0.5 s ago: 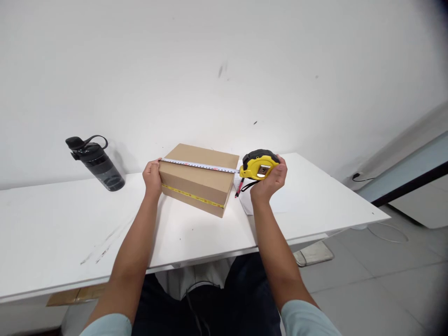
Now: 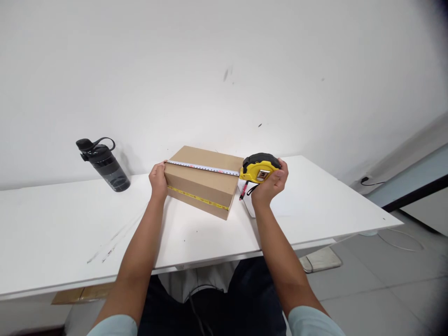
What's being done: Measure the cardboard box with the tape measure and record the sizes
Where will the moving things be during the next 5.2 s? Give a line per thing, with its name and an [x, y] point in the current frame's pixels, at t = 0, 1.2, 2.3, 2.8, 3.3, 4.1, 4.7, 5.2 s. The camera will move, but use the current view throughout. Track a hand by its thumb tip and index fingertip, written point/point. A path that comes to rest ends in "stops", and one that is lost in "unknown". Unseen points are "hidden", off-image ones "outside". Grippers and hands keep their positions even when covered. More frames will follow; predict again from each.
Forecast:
yellow and black tape measure: [260, 169] [259, 168] [273, 165] [269, 164] [271, 166] [238, 184] stops
brown cardboard box: [203, 180] [203, 181] [216, 182] [217, 182] [202, 169] stops
left hand: [162, 165]/[165, 165] [162, 165]/[161, 162] [184, 182]/[177, 168] [195, 184]/[186, 170] [193, 177]/[182, 173] [192, 177]/[183, 172] [184, 166]/[183, 171] unknown
right hand: [283, 171]/[276, 161] [283, 166]/[267, 166] [274, 167]/[299, 164] [270, 169]/[297, 166] [268, 170]/[296, 166] [236, 195]/[244, 190] [232, 195]/[236, 191] [230, 195]/[236, 189]

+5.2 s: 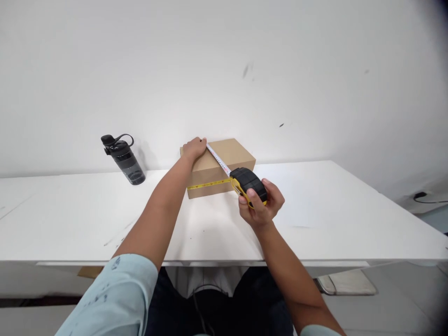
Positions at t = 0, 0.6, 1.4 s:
yellow and black tape measure: [248, 186] [244, 186] [229, 171]
right hand: [241, 198]/[247, 192] [238, 200]/[241, 193] [226, 186]/[227, 172]

